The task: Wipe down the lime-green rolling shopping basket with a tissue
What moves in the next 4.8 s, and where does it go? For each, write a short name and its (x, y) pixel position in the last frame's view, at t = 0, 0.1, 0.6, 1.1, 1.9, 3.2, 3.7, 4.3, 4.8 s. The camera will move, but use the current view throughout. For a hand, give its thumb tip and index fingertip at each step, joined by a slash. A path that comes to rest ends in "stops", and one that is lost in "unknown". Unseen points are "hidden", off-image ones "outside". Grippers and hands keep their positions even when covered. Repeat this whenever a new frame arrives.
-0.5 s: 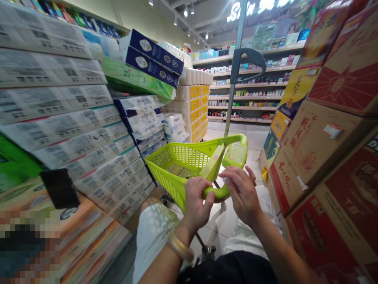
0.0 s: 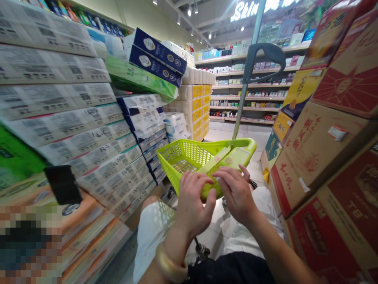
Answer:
white tissue: hidden hidden (220, 158) (216, 154) (215, 153) (231, 155) (220, 160) (226, 154) (224, 150)
left hand: (212, 188)/(214, 187) (214, 186)/(217, 187) (204, 177)/(203, 189) (200, 173)/(199, 184) stops
right hand: (221, 178)/(211, 175) (219, 180)/(208, 177) (223, 158)/(216, 157) (219, 153)/(213, 153) (217, 150)/(212, 152) (235, 154)/(227, 151) (223, 162)/(215, 157) (229, 152)/(223, 150) (224, 149)/(218, 149)

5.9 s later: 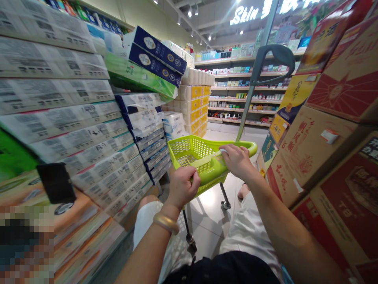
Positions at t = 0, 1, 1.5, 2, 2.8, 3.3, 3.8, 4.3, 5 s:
white tissue: (222, 151) (229, 157) (215, 164) (210, 165) (226, 154) (221, 155) (232, 149) (228, 152) (228, 159)
left hand: (197, 173)/(195, 183) (196, 172)/(195, 182) (197, 172)/(196, 181) (196, 172)/(196, 182) (200, 174)/(198, 184) (201, 174)/(200, 185) (200, 174)/(199, 184) (181, 167)/(185, 170) (194, 164)/(196, 152)
right hand: (223, 150)/(217, 150) (230, 155)/(224, 152) (217, 163)/(210, 158) (213, 165)/(205, 162) (227, 153)/(221, 152) (222, 154)/(216, 153) (232, 148)/(227, 148) (228, 152)/(223, 150) (230, 161)/(225, 155)

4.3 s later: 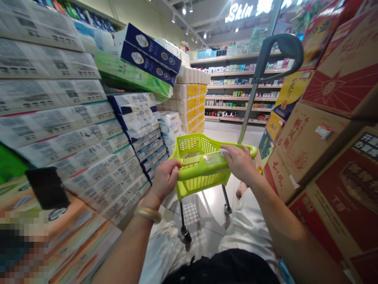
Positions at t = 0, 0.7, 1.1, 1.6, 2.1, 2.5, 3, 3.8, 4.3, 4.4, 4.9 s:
white tissue: (224, 151) (224, 158) (219, 160) (212, 160) (215, 162) (224, 159) (216, 160) (209, 163) (212, 163) (205, 163) (211, 162)
left hand: (177, 167)/(181, 171) (189, 164)/(192, 152) (207, 158)/(206, 153) (202, 157)/(202, 153) (199, 157)/(201, 153) (201, 157)/(202, 153) (198, 158)/(200, 154) stops
right hand: (224, 151)/(219, 149) (225, 160)/(221, 154) (222, 162)/(217, 157) (213, 163)/(209, 156) (218, 164)/(212, 159) (226, 159)/(221, 154) (217, 160)/(215, 158) (211, 165)/(207, 159) (213, 165)/(209, 158) (206, 166)/(202, 158) (211, 164)/(208, 156)

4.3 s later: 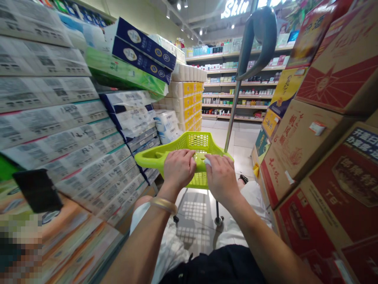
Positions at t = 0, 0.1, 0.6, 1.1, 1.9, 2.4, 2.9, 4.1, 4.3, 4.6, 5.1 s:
white tissue: (207, 162) (201, 161) (207, 161) (217, 160) (211, 164) (215, 166) (209, 167) (227, 162) (230, 164) (229, 167) (217, 161)
left hand: (193, 158)/(195, 153) (192, 158)/(195, 153) (193, 158)/(196, 153) (193, 158)/(196, 153) (193, 159)/(196, 153) (190, 160)/(194, 154) (189, 161)/(193, 155) (186, 161)/(190, 156) (183, 162)/(187, 156) (193, 163)/(191, 149) (214, 178)/(205, 178)
right hand: (208, 163)/(205, 156) (202, 165)/(198, 157) (207, 162)/(204, 154) (217, 161)/(213, 156) (212, 166)/(207, 158) (215, 167)/(210, 160) (210, 168)/(205, 160) (227, 164)/(223, 157) (228, 164)/(225, 159) (228, 166)/(225, 161) (214, 160)/(217, 149)

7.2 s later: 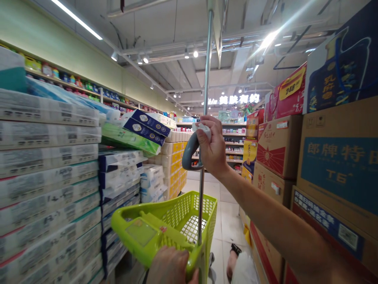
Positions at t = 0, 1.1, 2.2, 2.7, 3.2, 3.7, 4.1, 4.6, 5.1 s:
white tissue: (202, 129) hidden (200, 235) (197, 236) (194, 242) (180, 240) (185, 235) (178, 239) (175, 244)
right hand: (200, 130)/(197, 127) (178, 182)/(165, 180) (197, 242)/(198, 220) (197, 245)/(199, 220) (195, 249)/(192, 231) (181, 249)/(178, 236) (187, 236)/(187, 226) (179, 239)/(173, 233) (175, 249)/(171, 230)

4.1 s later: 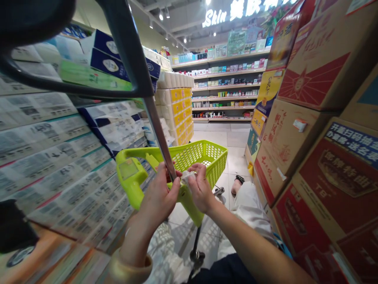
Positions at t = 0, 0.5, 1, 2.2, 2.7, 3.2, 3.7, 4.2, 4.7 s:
white tissue: (188, 177) (183, 179) (180, 184) (184, 182) (177, 186) (177, 187) (181, 186) (185, 183) (185, 184)
left hand: (179, 178)/(176, 170) (179, 179)/(174, 168) (179, 181)/(174, 169) (173, 183)/(170, 169) (172, 184)/(168, 170) (171, 185)/(167, 171) (170, 186)/(165, 172) stops
right hand: (191, 177)/(190, 169) (183, 179)/(177, 175) (181, 188)/(173, 174) (185, 191)/(179, 178) (183, 196)/(174, 179) (184, 197)/(173, 182) (186, 195)/(175, 181) (188, 195)/(178, 181) (188, 195)/(179, 182)

